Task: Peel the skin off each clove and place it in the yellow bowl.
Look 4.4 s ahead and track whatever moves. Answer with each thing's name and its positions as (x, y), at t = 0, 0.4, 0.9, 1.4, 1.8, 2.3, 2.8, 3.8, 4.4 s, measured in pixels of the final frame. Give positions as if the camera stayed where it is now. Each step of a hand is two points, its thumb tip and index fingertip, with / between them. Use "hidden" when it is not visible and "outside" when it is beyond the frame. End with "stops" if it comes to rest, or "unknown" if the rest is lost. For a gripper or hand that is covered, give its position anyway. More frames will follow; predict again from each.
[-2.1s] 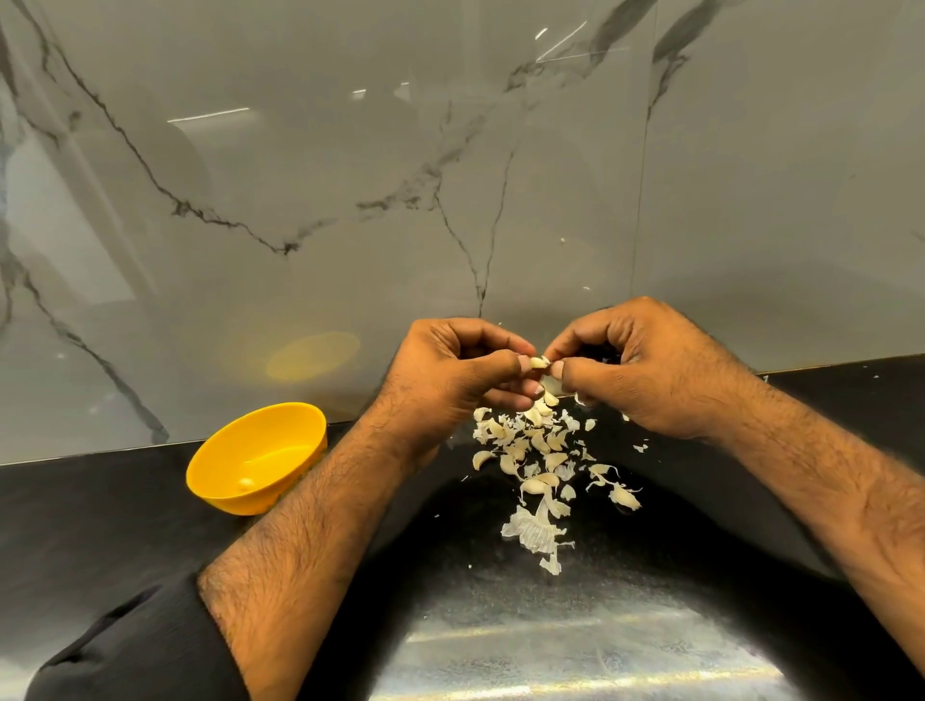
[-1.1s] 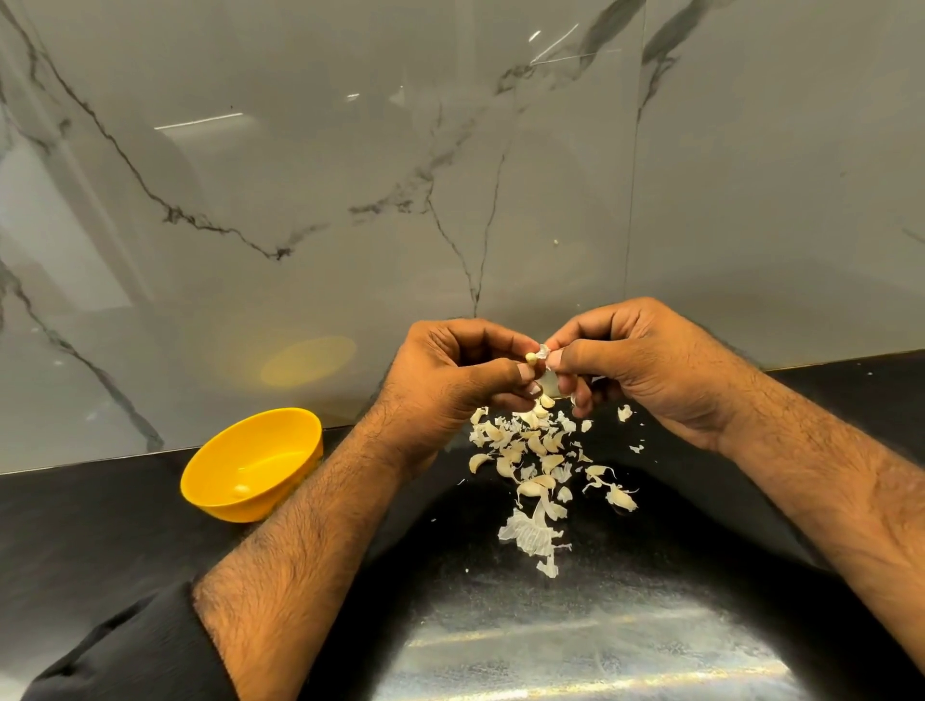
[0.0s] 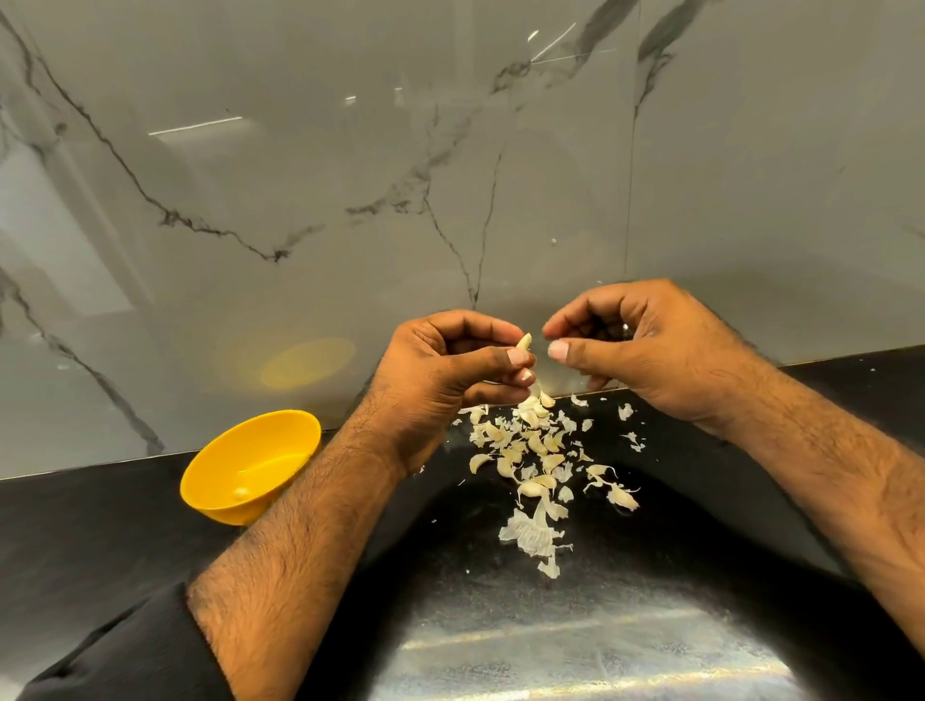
small garlic clove: (523, 343) (534, 349) (538, 353) (544, 360) (538, 360) (525, 343) (458, 369) (316, 423) hidden
left hand: (518, 364)/(514, 346) (527, 366)/(519, 355) (533, 364)/(530, 356) (531, 365)/(532, 359) (533, 369)/(535, 360) (517, 362)/(525, 347) (517, 373)/(498, 338) (228, 415)/(219, 344) (354, 359)/(331, 366)
right hand: (555, 346)/(552, 341) (541, 349)/(536, 354) (543, 349)/(539, 359) (550, 355)/(550, 364) (549, 360)/(547, 370) (579, 365)/(568, 371) (569, 330)/(562, 344) (333, 419)/(314, 421) (502, 363)/(479, 365)

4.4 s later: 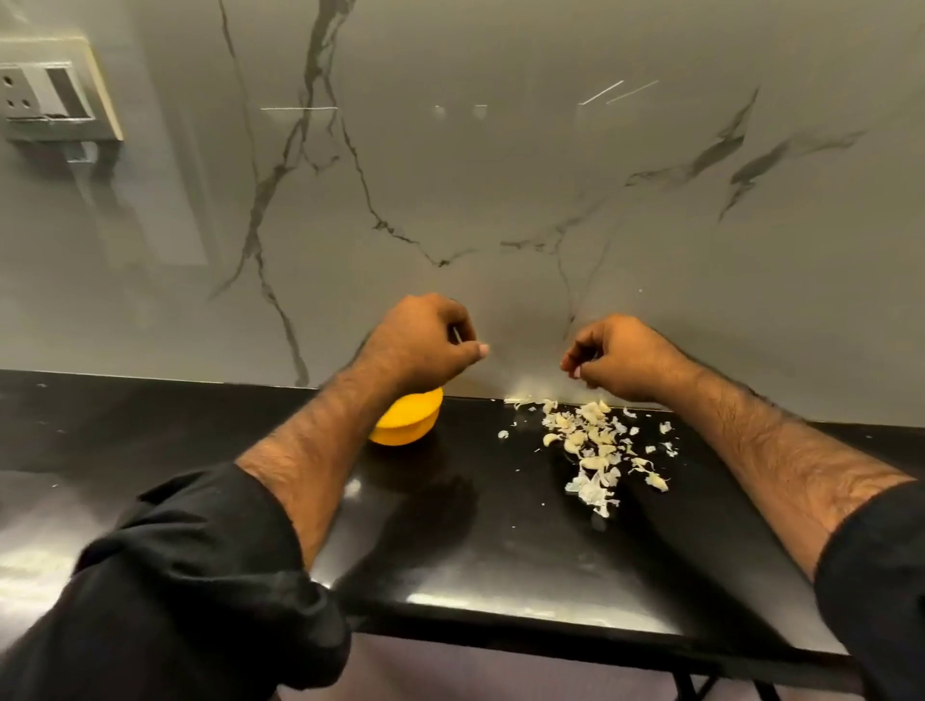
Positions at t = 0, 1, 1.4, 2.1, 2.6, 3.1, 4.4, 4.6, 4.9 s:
left hand: (486, 346)/(467, 348) (540, 380)/(539, 369) (534, 400)/(533, 396) (532, 404)/(525, 401) (557, 400)/(556, 366) (567, 366)/(558, 354) (555, 358)/(554, 365) (557, 359)/(553, 363) (563, 362)/(554, 365)
right hand: (582, 371)/(565, 368) (558, 404)/(555, 401) (564, 403)/(547, 402) (559, 410)/(544, 404) (577, 365)/(571, 351) (578, 362)/(573, 358) (574, 375)/(569, 359) (574, 359)/(570, 359) (573, 359)/(568, 360)

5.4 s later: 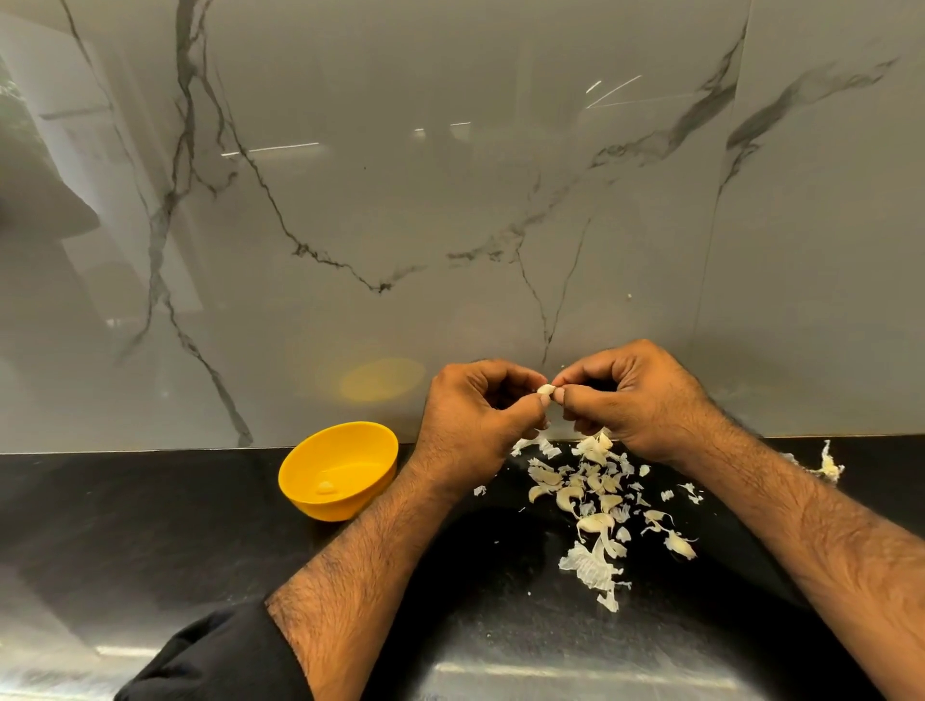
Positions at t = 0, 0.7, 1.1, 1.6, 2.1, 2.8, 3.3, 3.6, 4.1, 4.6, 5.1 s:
small garlic clove: (546, 390) (550, 386) (550, 395) (562, 392) (568, 392) (575, 393) (571, 398) (569, 400) (579, 397) (572, 390) (580, 384)
left hand: (541, 399)/(542, 389) (535, 389)/(538, 390) (540, 403)/(539, 394) (537, 391)/(530, 389) (568, 399)/(559, 402) (565, 394)/(560, 396) (557, 398)/(561, 400) (562, 398)/(555, 414) (556, 393)/(562, 407) (554, 395)/(563, 407) (562, 396)/(572, 406)
right hand: (558, 388)/(551, 392) (564, 379)/(566, 401) (561, 403)/(557, 390) (573, 402)/(568, 393) (669, 384)/(671, 386) (587, 403)/(579, 393) (584, 407)/(578, 402) (583, 407)/(573, 403) (596, 407)/(574, 403) (589, 394)/(577, 387) (589, 392)/(576, 390)

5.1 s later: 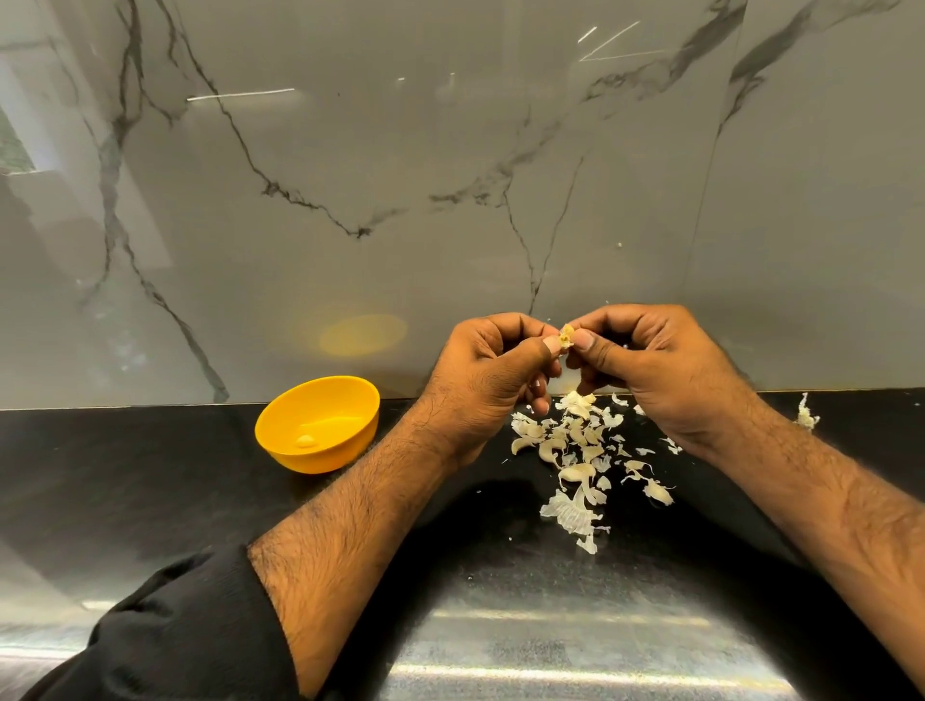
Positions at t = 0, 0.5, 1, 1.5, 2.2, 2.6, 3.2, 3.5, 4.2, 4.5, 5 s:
small garlic clove: (567, 335) (576, 328) (557, 343) (555, 348) (577, 329) (568, 343) (517, 379) hidden hidden hidden hidden
left hand: (548, 347)/(557, 357) (529, 373)/(529, 362) (541, 351)/(543, 351) (538, 353)/(540, 360) (539, 370)/(522, 368) (540, 355)/(525, 359) (432, 376)/(391, 371) (279, 351)/(249, 364) (420, 352)/(381, 365) (530, 382)/(505, 386) (539, 387)/(524, 388)
right hand: (575, 343)/(562, 341) (589, 342)/(566, 337) (570, 346)/(565, 349) (569, 354)/(562, 352) (591, 330)/(566, 339) (583, 358)/(574, 348) (520, 375)/(513, 382) (355, 375)/(367, 382) (512, 335)/(508, 336) (560, 392)/(561, 388) (565, 479)/(563, 468)

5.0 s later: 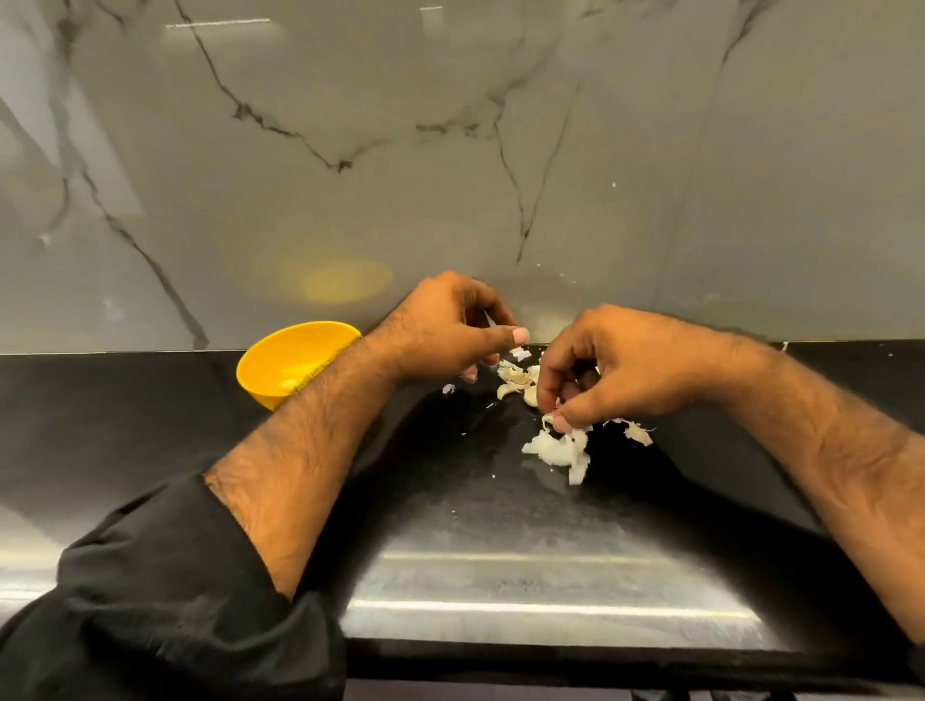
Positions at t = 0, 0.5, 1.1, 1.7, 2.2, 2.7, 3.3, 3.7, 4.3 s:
plump garlic clove: (555, 419) (583, 309) (607, 331) (600, 310) (593, 292) (588, 304) (584, 306) (590, 301) (612, 297)
left hand: (525, 333)/(511, 335) (524, 332)/(512, 332) (542, 327)/(529, 328) (558, 301)/(544, 310) (564, 309)/(559, 305) (569, 308)/(567, 308) (565, 300)/(571, 310) (562, 293)/(568, 304) (581, 312)/(560, 291)
right hand: (549, 421)/(547, 410) (594, 314)/(568, 298) (613, 339)/(609, 328) (625, 299)/(628, 298) (608, 310)/(597, 294) (604, 310)/(595, 296) (606, 309)/(594, 299) (615, 314)/(602, 296) (625, 299)/(600, 278)

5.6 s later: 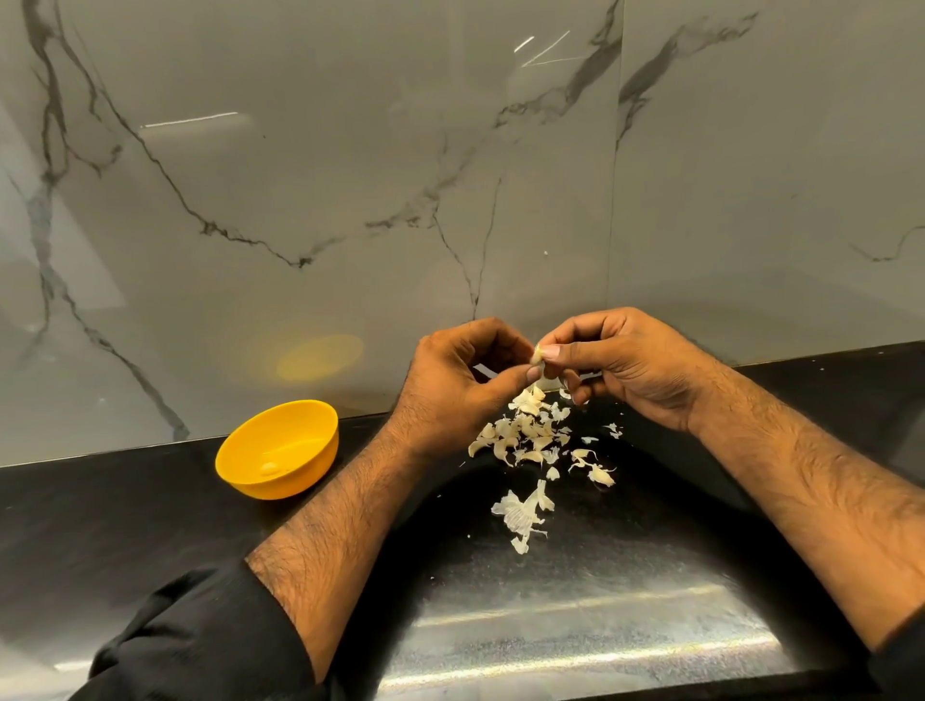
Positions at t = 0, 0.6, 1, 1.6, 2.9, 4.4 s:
plump garlic clove: (538, 354) (532, 351) (530, 348) (524, 346) (528, 357) (549, 339)
left hand: (533, 369)/(526, 360) (524, 357)/(526, 357) (515, 358)/(512, 345) (512, 359)/(519, 343) (530, 370)/(532, 379) (525, 360)/(512, 358)
right hand: (548, 355)/(539, 359) (544, 351)/(540, 362) (544, 354)/(535, 364) (549, 358)/(551, 374) (542, 354)/(535, 349) (560, 342)/(545, 337)

